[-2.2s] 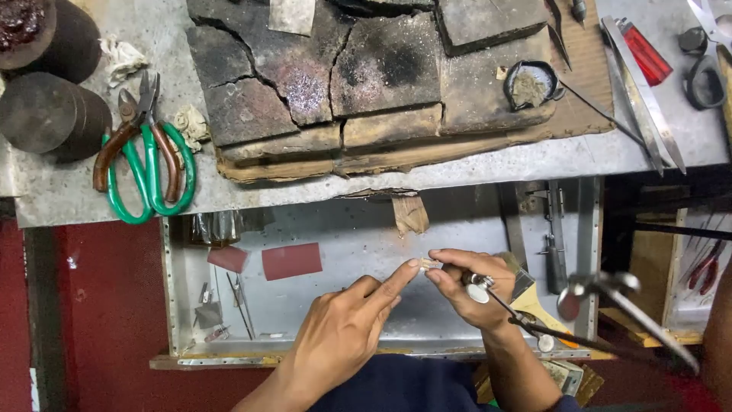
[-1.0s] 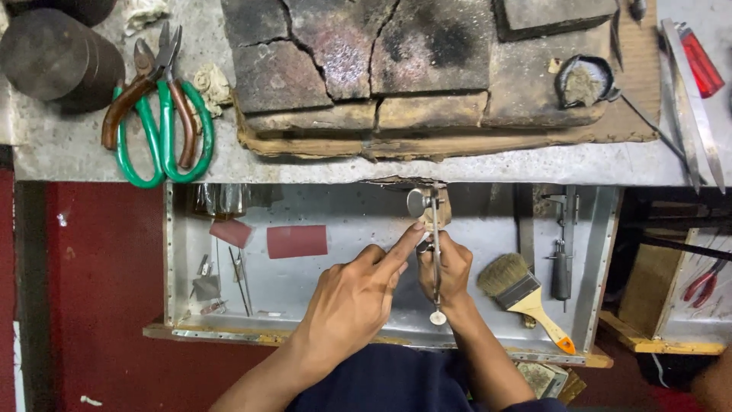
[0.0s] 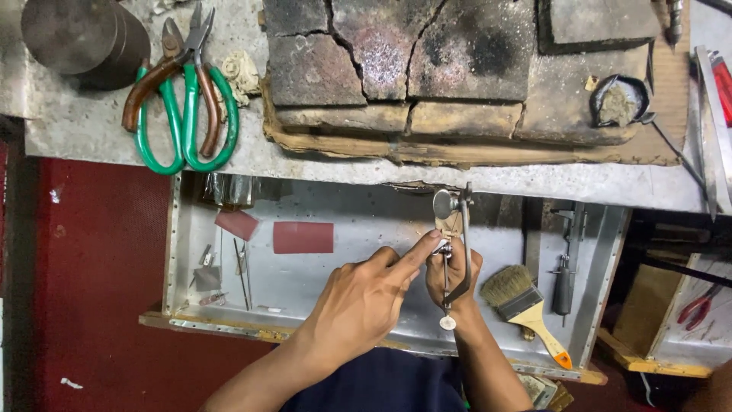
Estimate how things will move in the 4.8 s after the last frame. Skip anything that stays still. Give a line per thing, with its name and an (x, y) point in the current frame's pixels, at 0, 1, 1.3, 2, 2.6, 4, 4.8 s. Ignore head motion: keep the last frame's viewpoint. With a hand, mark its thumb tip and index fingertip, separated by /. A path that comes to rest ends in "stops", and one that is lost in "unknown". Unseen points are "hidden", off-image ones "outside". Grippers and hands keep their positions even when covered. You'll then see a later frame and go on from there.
jeweler's saw: (460, 250) (434, 265) (430, 258) (509, 315) (468, 282) (478, 279) (640, 191)
red-handled pliers: hidden hidden hidden (389, 259) (393, 260) (411, 261) (395, 269)
small gold jewelry piece: (448, 233) (450, 235) (455, 234) (409, 245) (411, 247) (430, 245) (417, 253)
paintbrush with orange-tipped handle: (525, 311) (525, 311) (525, 311) (525, 311) (523, 306) (529, 291) (529, 291)
left hand: (403, 279)/(435, 232) (414, 279)/(441, 234) (411, 277)/(442, 232) (379, 288)/(398, 245) (377, 284)/(398, 248) (384, 284)/(414, 244) (380, 290)/(403, 246)
right hand: (437, 258)/(437, 253) (440, 268)/(439, 268) (439, 260)/(439, 257) (503, 322)/(510, 322) (541, 322)/(540, 310) (491, 325)/(505, 300) (579, 231)/(548, 216)

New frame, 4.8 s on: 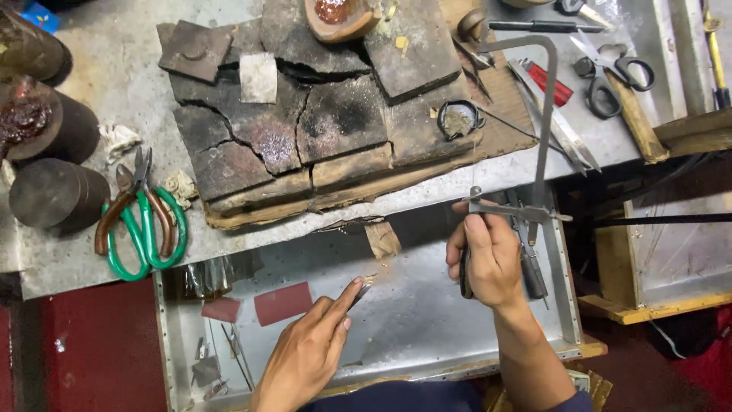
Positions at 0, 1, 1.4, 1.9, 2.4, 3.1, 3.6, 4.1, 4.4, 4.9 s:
jeweler's saw: (509, 172) (489, 183) (516, 257) (502, 276) (514, 296) (530, 280) (519, 278) (514, 274) (510, 273) (431, 294)
red-handled pliers: (355, 299) (358, 296) (379, 303) (376, 301) (371, 299) (365, 305) (379, 298) (380, 297) (380, 295) hidden
small gold jewelry piece: (369, 279) (372, 278) (396, 286) (405, 284) (399, 305) (415, 289) (407, 285) (406, 283) (403, 282) (383, 259)
left hand: (346, 322)/(356, 277) (349, 318)/(357, 275) (361, 331)/(382, 283) (357, 329)/(381, 283) (394, 311)/(380, 273) (352, 324)/(372, 285) (359, 327)/(378, 285) (361, 326)/(381, 284) (366, 322)/(381, 282) (358, 305)/(370, 260)
right hand: (473, 217)/(453, 213) (461, 229)/(445, 235) (426, 291)/(426, 274) (413, 294)/(413, 280) (412, 311)/(413, 300) (421, 296)/(424, 282) (416, 294)/(419, 281) (414, 291)/(417, 280) (410, 291)/(414, 276) (408, 289)/(408, 274)

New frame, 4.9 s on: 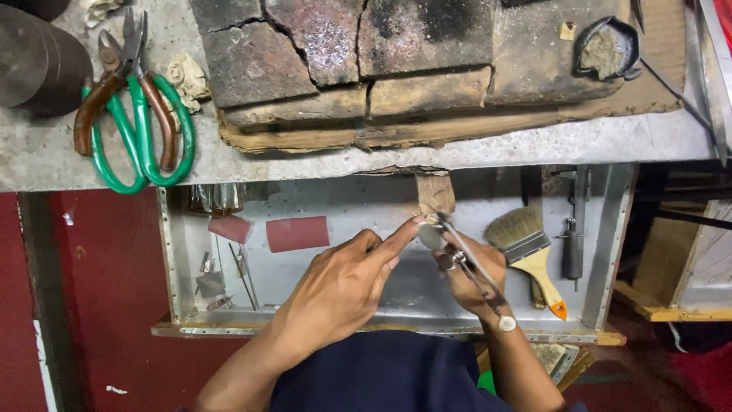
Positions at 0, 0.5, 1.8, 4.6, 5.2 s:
jeweler's saw: (467, 261) (457, 238) (481, 235) (469, 246) (462, 249)
left hand: (389, 266)/(416, 219) (385, 256)/(409, 231) (388, 260)/(414, 218) (396, 259)/(418, 226) (392, 257)/(414, 236)
right hand: (442, 252)/(445, 235) (428, 229)/(427, 235) (440, 232)/(439, 238) (442, 241)/(447, 255) (430, 226)/(426, 228)

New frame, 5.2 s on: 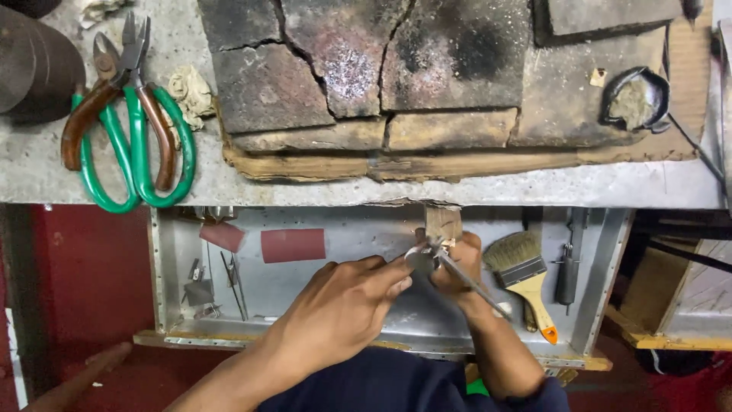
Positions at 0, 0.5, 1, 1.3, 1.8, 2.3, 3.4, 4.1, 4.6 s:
left hand: (395, 288)/(419, 266) (397, 288)/(421, 256) (403, 289)/(424, 255) (394, 289)/(422, 255) (401, 288)/(422, 253) (400, 292)/(423, 254) (404, 306)/(423, 260) (400, 298)/(424, 254) (400, 296)/(424, 261)
right hand: (429, 247)/(425, 248) (437, 258)/(440, 271) (442, 259)/(437, 269) (437, 255)/(437, 269) (436, 259)/(431, 256) (433, 260)/(430, 266) (435, 265)/(443, 281) (437, 260)/(441, 277) (440, 257)/(446, 273)

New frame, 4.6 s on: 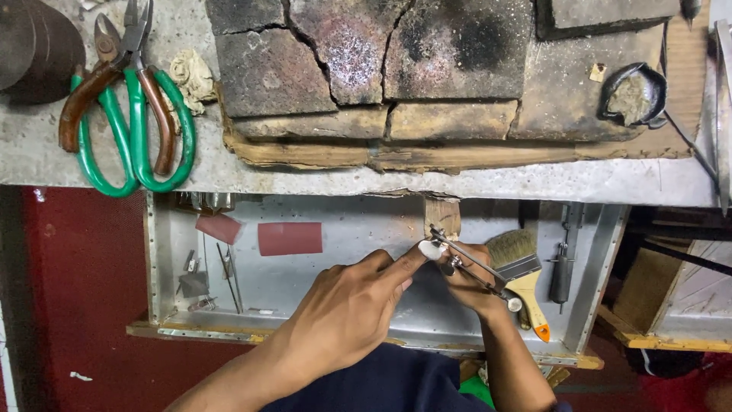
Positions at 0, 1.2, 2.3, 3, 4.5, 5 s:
jeweler's saw: (469, 263) (463, 265) (453, 268) (457, 268) (452, 270) (443, 274)
left hand: (401, 286)/(424, 252) (400, 285)/(422, 246) (394, 281)/(409, 271) (395, 281)/(418, 264) (403, 281)/(423, 250) (402, 281)/(428, 240)
right hand: (440, 251)/(445, 267) (440, 253)/(436, 262) (435, 249)/(440, 264) (436, 251)/(435, 265) (437, 254)/(443, 271) (440, 266)/(441, 268)

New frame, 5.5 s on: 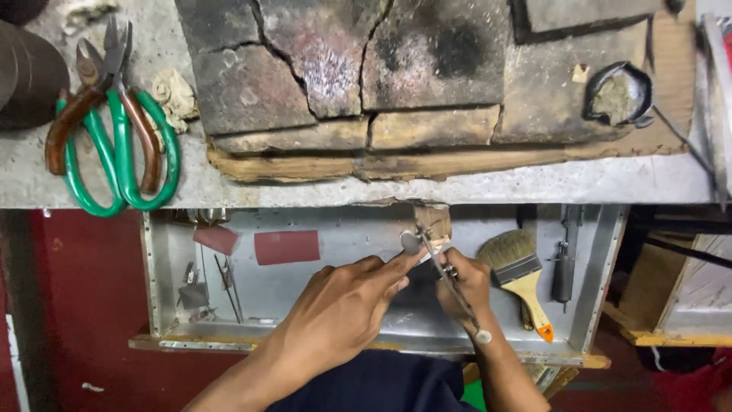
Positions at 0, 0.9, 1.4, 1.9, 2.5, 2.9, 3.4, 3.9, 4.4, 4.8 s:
jeweler's saw: (446, 277) (449, 283) (451, 284) (449, 282) (435, 269) (438, 270) (425, 272) (440, 279) (432, 288) (445, 275)
small gold jewelry piece: (439, 244) (438, 243) (439, 243) (439, 243) (438, 242) (439, 246) (438, 241) (432, 246) (426, 254) (436, 246)
left hand: (394, 290)/(422, 248) (394, 289)/(417, 258) (395, 289)/(415, 257) (395, 288)/(416, 254) (381, 295)/(418, 250) (387, 294)/(421, 250) (390, 289)/(420, 248) (378, 303)/(415, 249) (374, 309)/(411, 254) (386, 300)/(424, 246)
right hand: (442, 263)/(444, 271) (444, 269)/(447, 283) (439, 264)/(450, 284) (442, 268)/(451, 284) (439, 259)/(431, 255) (438, 269)/(432, 264) (438, 250)/(433, 254) (441, 270)/(427, 257) (434, 267)/(433, 274) (443, 267)/(439, 272)

